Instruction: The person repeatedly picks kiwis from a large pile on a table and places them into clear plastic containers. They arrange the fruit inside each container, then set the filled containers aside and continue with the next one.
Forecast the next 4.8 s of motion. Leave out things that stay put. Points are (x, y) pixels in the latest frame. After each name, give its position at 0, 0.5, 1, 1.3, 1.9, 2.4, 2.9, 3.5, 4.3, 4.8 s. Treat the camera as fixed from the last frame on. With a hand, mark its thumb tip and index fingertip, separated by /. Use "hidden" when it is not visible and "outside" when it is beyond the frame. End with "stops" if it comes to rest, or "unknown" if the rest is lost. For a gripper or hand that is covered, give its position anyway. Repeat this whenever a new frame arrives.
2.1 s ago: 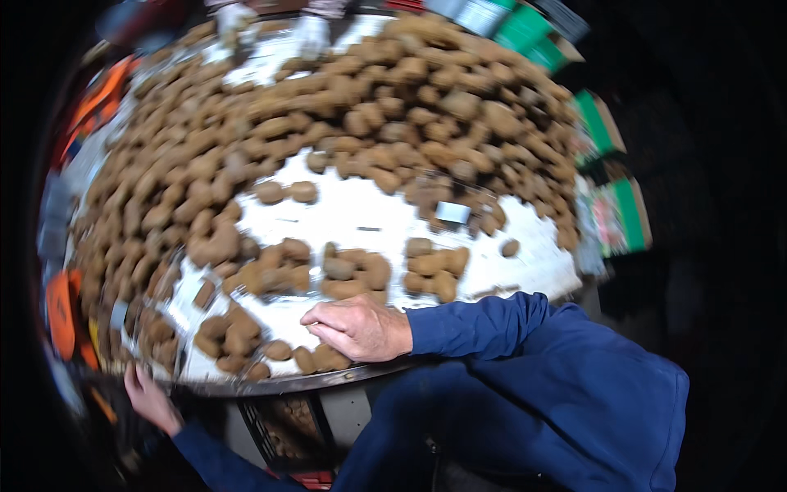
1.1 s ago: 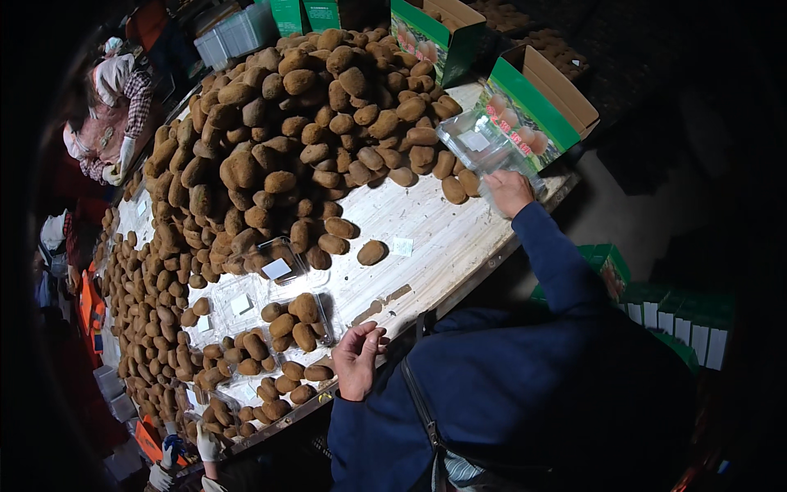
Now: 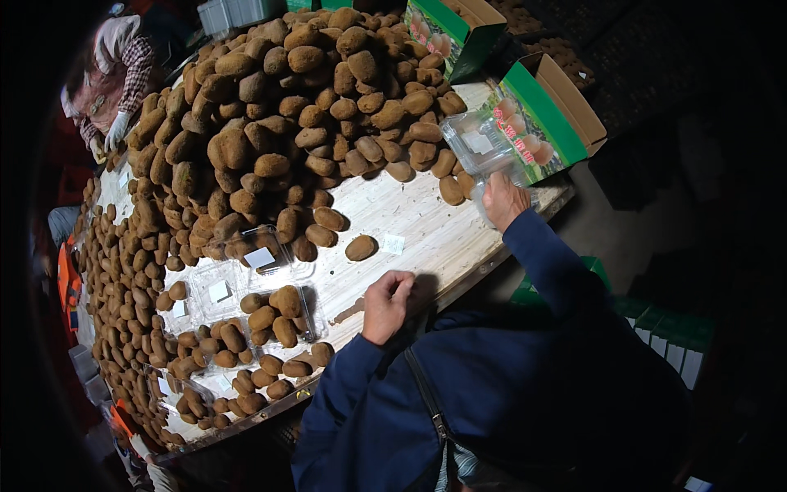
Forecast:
clear plastic clamshell container: (487, 162) (495, 158) (472, 164) (471, 173) (433, 251) (421, 276) (417, 280) (347, 272) (348, 296) (347, 296)
clear plastic clamshell container: hidden hidden hidden hidden hidden hidden (415, 271) (529, 159) (502, 164) (524, 161)
left hand: (410, 279)/(412, 276) (483, 184)/(487, 184) (439, 178)/(454, 185) (448, 186)/(460, 191) (392, 240)/(402, 242) (381, 259)/(384, 248) (349, 270)/(381, 260) (303, 285)/(309, 278) (317, 319)/(316, 316) (317, 320)/(316, 316)
right hand: (486, 187)/(495, 185) (505, 187)/(515, 187) (479, 204)/(490, 202) (466, 219)/(478, 216) (462, 191)/(458, 155) (439, 209)/(439, 198) (444, 216)/(445, 210) (554, 101)/(552, 100) (491, 114)/(485, 94) (546, 114)/(547, 104)

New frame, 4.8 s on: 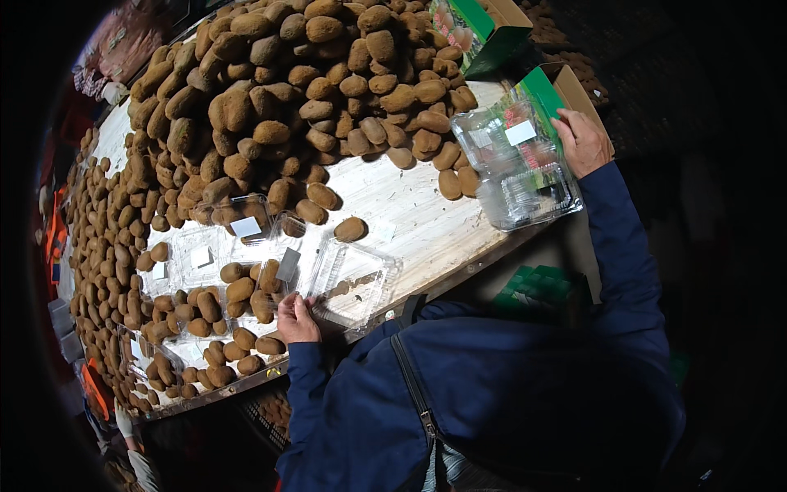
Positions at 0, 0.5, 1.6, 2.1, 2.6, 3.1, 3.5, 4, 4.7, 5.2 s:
brown kiwi: (350, 230) (350, 230) (339, 245) (336, 311) stops
brown kiwi: hidden hidden (332, 229) (310, 283) stops
brown kiwi: hidden hidden hidden (417, 272) (344, 185) (346, 189) (348, 193) (343, 168) stops
brown kiwi: hidden hidden hidden (294, 222) (316, 219) (308, 214) (346, 263) (347, 288) stops
left hand: (296, 298)/(296, 294) (293, 305)/(294, 301) (318, 287)/(318, 283) (311, 304)/(314, 300) (314, 306)/(316, 302) (313, 306)/(315, 302) (317, 301)/(318, 296) stops
right hand: (559, 123)/(562, 113) (451, 214)/(450, 198) (361, 250)/(349, 224) (289, 213)/(276, 193) (343, 197)/(347, 181) (318, 229)/(300, 212) (354, 272)/(329, 245) (343, 186)/(336, 166) (391, 180)/(389, 168) (370, 172)/(370, 144)

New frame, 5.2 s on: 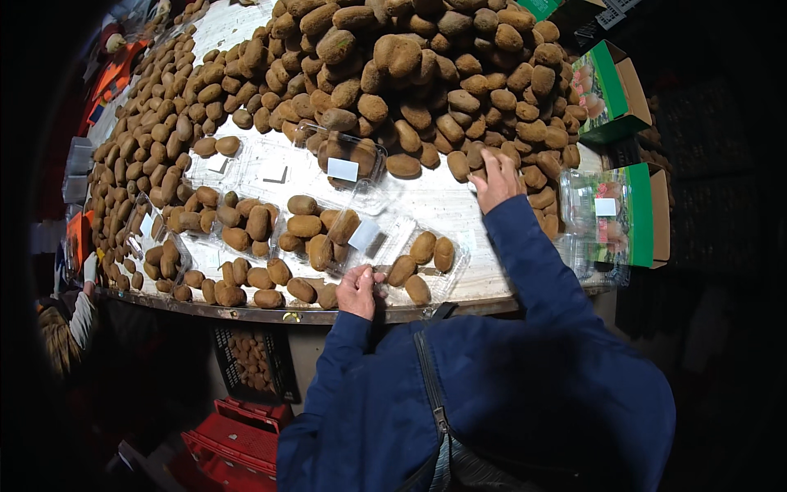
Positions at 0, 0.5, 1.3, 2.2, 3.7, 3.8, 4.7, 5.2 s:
brown kiwi: (480, 180) (480, 185) (425, 239) hidden (422, 269) stops
brown kiwi: hidden hidden hidden hidden (430, 155) (428, 152) (447, 249) (426, 241)
brown kiwi: hidden hidden hidden hidden (429, 181) (428, 180) (446, 279) (445, 271)
left hand: (367, 270)/(370, 267) (369, 269)/(371, 266) (371, 265)/(379, 267) (414, 242)/(443, 252) (371, 267)/(372, 262) (371, 268)/(372, 262) (374, 264)/(376, 257) (376, 260)/(376, 252)
right hand: (472, 178)/(485, 154) (478, 198)/(487, 185) (431, 232)/(433, 205) (435, 165)/(434, 139) (430, 190)/(429, 166) (427, 189)/(426, 165) (461, 289)/(450, 264) (465, 244)/(461, 228)

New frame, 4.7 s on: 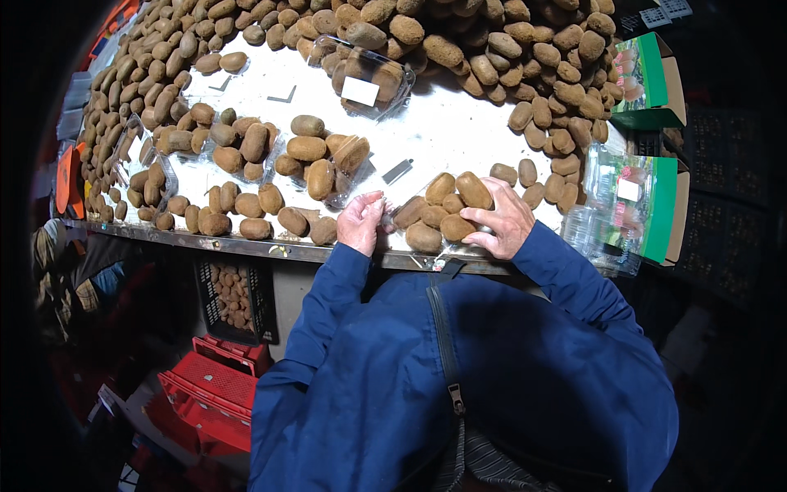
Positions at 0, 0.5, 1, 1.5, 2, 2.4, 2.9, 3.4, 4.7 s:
clear plastic clamshell container: (418, 199) (417, 196) (411, 181) (412, 182) (411, 183) (409, 183) (414, 180) (420, 179) (431, 183)
brown kiwi: (473, 191) (453, 179) stops
brown kiwi: (520, 117) (520, 117) (520, 117) (509, 113) (502, 126) (413, 206) (423, 201) (431, 194) (431, 194)
brown kiwi: hidden hidden (544, 113) (528, 108) (523, 114) (451, 178) (487, 177) (467, 134) (467, 134)
left hand: (377, 201)/(379, 195) (380, 197)/(380, 189) (381, 182)/(384, 174) (380, 190)/(379, 184) (381, 192)/(383, 186) (383, 194)/(382, 187) (412, 189)/(374, 178) (398, 183)/(377, 182) (396, 205)/(396, 185)
right hand: (469, 242)/(462, 213) (481, 195)/(480, 176) (470, 153)/(462, 144) (497, 121)/(523, 102) (500, 132)/(514, 115) (442, 225)/(442, 191) (486, 198)/(488, 178) (485, 178)/(487, 154) (500, 192)/(488, 175)

